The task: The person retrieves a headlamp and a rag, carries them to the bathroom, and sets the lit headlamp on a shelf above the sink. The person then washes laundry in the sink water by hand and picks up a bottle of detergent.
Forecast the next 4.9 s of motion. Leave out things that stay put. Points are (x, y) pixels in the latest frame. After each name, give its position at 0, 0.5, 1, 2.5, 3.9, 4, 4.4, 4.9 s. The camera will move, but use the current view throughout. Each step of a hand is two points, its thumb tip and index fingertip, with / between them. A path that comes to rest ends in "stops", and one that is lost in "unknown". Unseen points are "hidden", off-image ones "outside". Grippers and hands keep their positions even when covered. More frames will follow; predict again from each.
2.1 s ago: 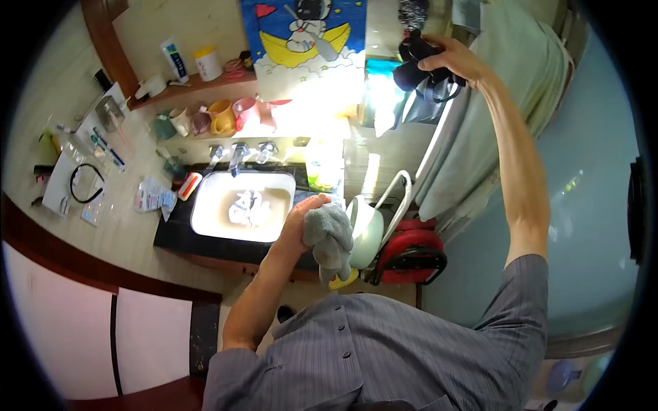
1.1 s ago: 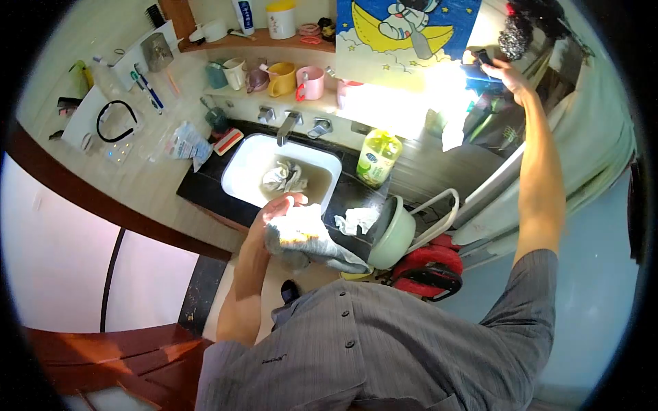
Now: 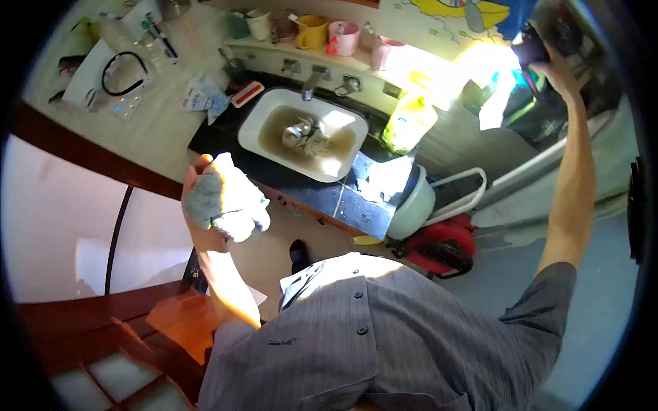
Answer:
black headlamp: (529, 51) (554, 138) (459, 221) (437, 250) hidden hidden hidden hidden
grey rag: (228, 199) (244, 201) (251, 193) (230, 161) (271, 231) (262, 234) (274, 221) (348, 210)
left hand: (188, 170)/(208, 159) (196, 159)/(220, 151) (215, 163)/(222, 139) (212, 128)/(219, 126) (211, 189)/(230, 186) (193, 201)/(219, 201) (221, 178)/(238, 178) (293, 156)/(316, 159)
right hand: (536, 66)/(531, 43) (554, 155)/(563, 142) (448, 233)/(455, 228) (432, 262)/(440, 261) unknown

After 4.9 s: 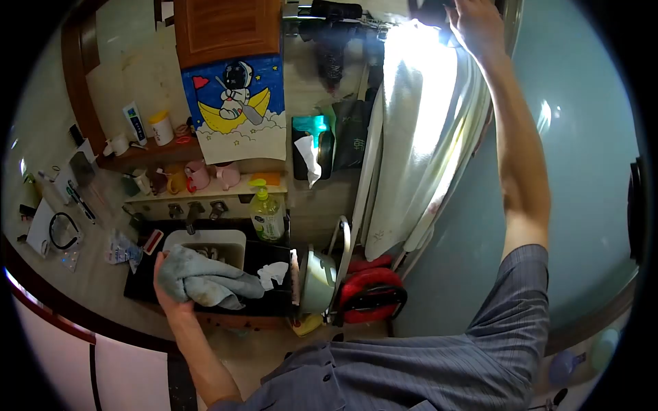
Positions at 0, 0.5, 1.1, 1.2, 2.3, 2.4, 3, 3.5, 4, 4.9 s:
black headlamp: (432, 12) (394, 10) (362, 23) (357, 25) (362, 7) (362, 7) (288, 26) outside outside (211, 4)
grey rag: (204, 279) (190, 305) (219, 310) (225, 312) (248, 313) (246, 314) (248, 321) (251, 324) (225, 279) (252, 320)
left hand: (160, 255)/(171, 252) (150, 273)/(159, 263) (199, 297)/(207, 295) (206, 298)/(214, 294) (228, 296)/(234, 294) (226, 297)/(232, 295) (228, 303)/(238, 304) (234, 306)/(240, 305) (199, 236)/(210, 243) (234, 274)/(238, 274)
right hand: (457, 7)/outside (402, 5)/(406, 1) (377, 9)/(384, 1) (376, 8)/outside outside outside (311, 2)/outside outside outside outside

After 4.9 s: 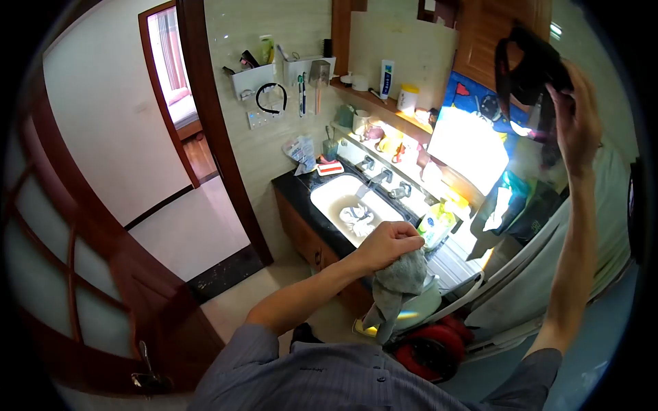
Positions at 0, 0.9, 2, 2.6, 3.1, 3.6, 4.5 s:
black headlamp: (535, 72) (332, 36) (310, 49) (309, 53) (309, 52) (310, 52) (297, 52)
grey rag: (398, 283) (286, 170) (287, 143) (290, 140) stops
left hand: (421, 243)/(419, 245) (297, 143)/(299, 145) (293, 125)/(295, 128) (298, 124)/(299, 127) unknown
right hand: (555, 85)/(562, 62) (337, 28)/(333, 17) (308, 43)/(300, 35) (296, 46)/(303, 29) unknown

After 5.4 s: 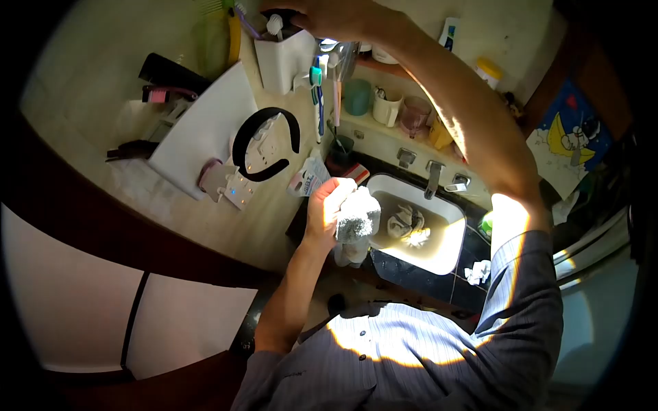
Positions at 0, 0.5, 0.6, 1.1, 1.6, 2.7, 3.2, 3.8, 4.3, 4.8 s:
black headlamp: (303, 23) (316, 31) (311, 25) (296, 7) (311, 9) (315, 11) outside (300, 2) (310, 4) (314, 2)
right hand: (294, 15)/(265, 6) (316, 10)/outside (312, 8)/outside (288, 6)/outside outside (306, 4)/outside outside (300, 11)/outside (302, 18)/outside (307, 22)/outside

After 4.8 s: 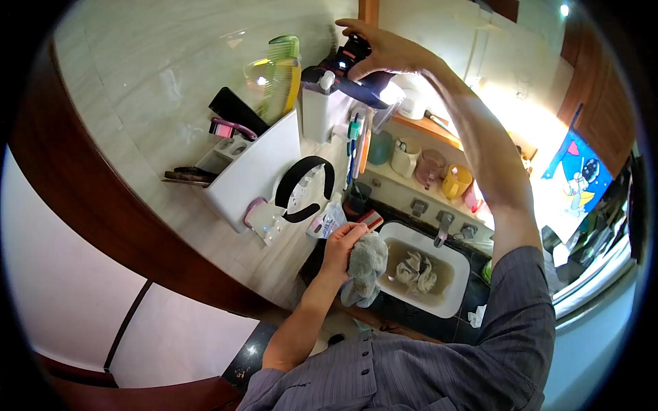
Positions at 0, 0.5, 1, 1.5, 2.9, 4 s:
black headlamp: (356, 60) (354, 59) (352, 55) (352, 57) (414, 63) (389, 165)
grey rag: (366, 267) (367, 267) (368, 263) (373, 261) (382, 253) (378, 283)
left hand: (362, 227)/(365, 229) (366, 226)/(370, 229) (365, 222)/(370, 226) (373, 218)/(377, 221) (380, 213)/(386, 214) (384, 252)/(387, 257)
right hand: (349, 78)/(338, 25) (350, 76)/(349, 32) (359, 68)/(350, 41) (358, 72)/(346, 43) (408, 39)/(422, 14) (393, 170)/(397, 144)

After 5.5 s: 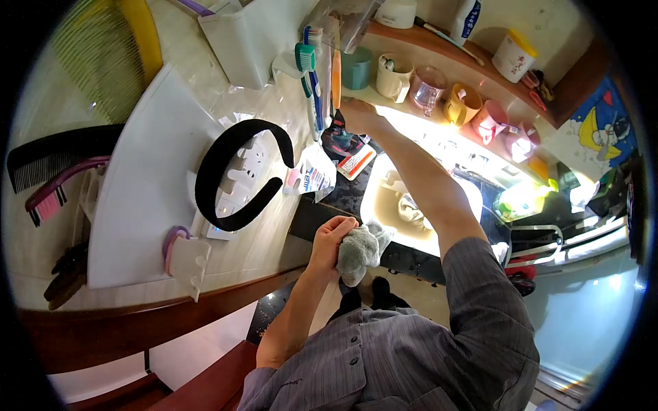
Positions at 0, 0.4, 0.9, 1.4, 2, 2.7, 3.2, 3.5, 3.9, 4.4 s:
black headlamp: (338, 130) (335, 128) (335, 127) (342, 114) (405, 87) (413, 17) (409, 16) (416, 17) (409, 26) (476, 84)
grey rag: (361, 252) (362, 248) (364, 246) (367, 242) (392, 244) (393, 239) (398, 236) (394, 237) (393, 239) (381, 243)
left hand: (351, 219)/(355, 222) (351, 217)/(355, 220) (357, 209)/(361, 213) (360, 204)/(365, 208) (396, 206)/(400, 210) (398, 200)/(402, 204) (402, 196)/(407, 202) (396, 199)/(400, 205) (394, 201)/(398, 206) (379, 207)/(383, 210)
right hand: (350, 120)/(330, 96) (346, 123)/(332, 99) (344, 126)/(332, 97) (346, 125)/(336, 93) (416, 104)/(403, 58) (417, 27)/(430, 2) (415, 25)/(422, 7) (419, 26)/(433, 4) (423, 27)/(436, 9) (495, 65)/(525, 38)

